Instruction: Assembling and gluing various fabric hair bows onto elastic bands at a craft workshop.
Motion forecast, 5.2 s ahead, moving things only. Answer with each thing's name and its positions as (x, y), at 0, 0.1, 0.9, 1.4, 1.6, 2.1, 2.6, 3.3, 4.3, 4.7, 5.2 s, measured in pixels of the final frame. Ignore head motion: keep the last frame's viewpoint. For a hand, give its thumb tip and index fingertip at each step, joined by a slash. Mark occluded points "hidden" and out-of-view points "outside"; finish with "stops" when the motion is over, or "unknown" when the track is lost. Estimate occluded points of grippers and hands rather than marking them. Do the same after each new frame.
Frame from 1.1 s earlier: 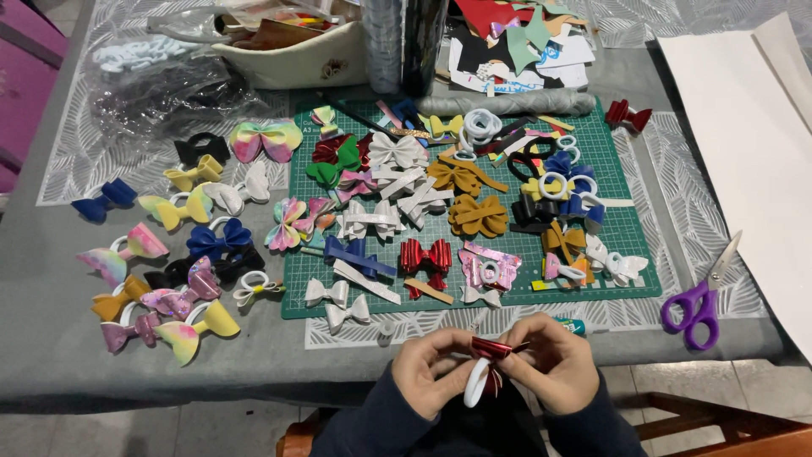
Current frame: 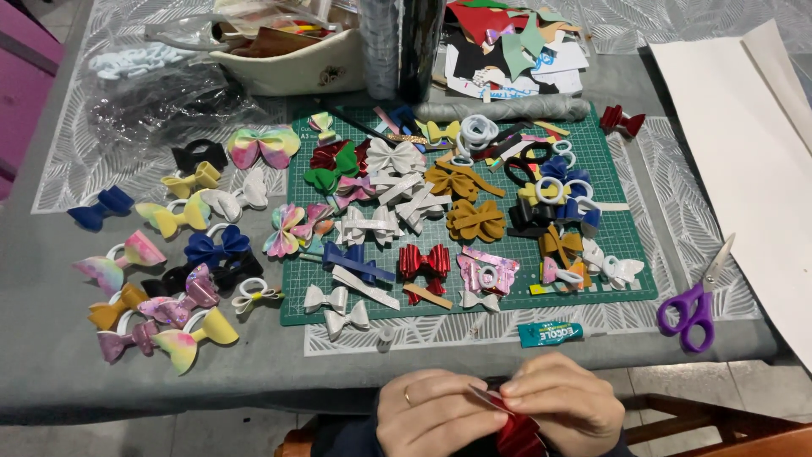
shiny red bow with white elastic band: (513, 424) (512, 430) (496, 429) (499, 420) (499, 421) (494, 377) (493, 363) (499, 357) (494, 342) (491, 343) (488, 373)
left hand: (486, 426)/(499, 409) (487, 430)/(500, 419) (487, 429)/(471, 433) (477, 429)/(499, 443) (471, 433)/(497, 447) (480, 383)/(475, 368) (476, 372)/(469, 361) (483, 374)/(477, 363) (491, 372)/(481, 349) (498, 374)/(478, 348) (479, 383)/(482, 365)
right hand: (513, 412)/(514, 397) (514, 419)/(518, 403) (529, 451)/(520, 433) (524, 454)/(517, 439) (530, 456)/(523, 440) (510, 381)/(512, 351) (501, 369)/(504, 336) (499, 367)/(525, 327) (499, 362)/(517, 319) (504, 355)/(518, 320) (507, 374)/(523, 345)

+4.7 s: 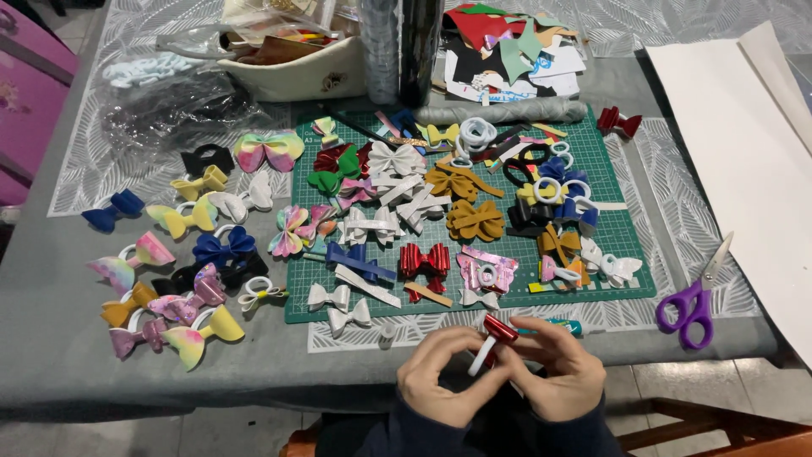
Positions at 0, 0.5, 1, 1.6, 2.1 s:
shiny red bow with white elastic band: (492, 340) (490, 371) (486, 372) (488, 371) (487, 363)
purple-handled scissors: (694, 297) (694, 297) (694, 297) (692, 288) (769, 348)
left hand: (499, 370)/(480, 344) (481, 380)/(484, 362) (480, 381)/(485, 363) (485, 373)/(490, 359) (484, 369)/(489, 353)
right hand: (506, 353)/(519, 319) (509, 372)/(525, 343) (504, 369)/(529, 347) (680, 305)/(713, 287) (710, 380)/(738, 346)

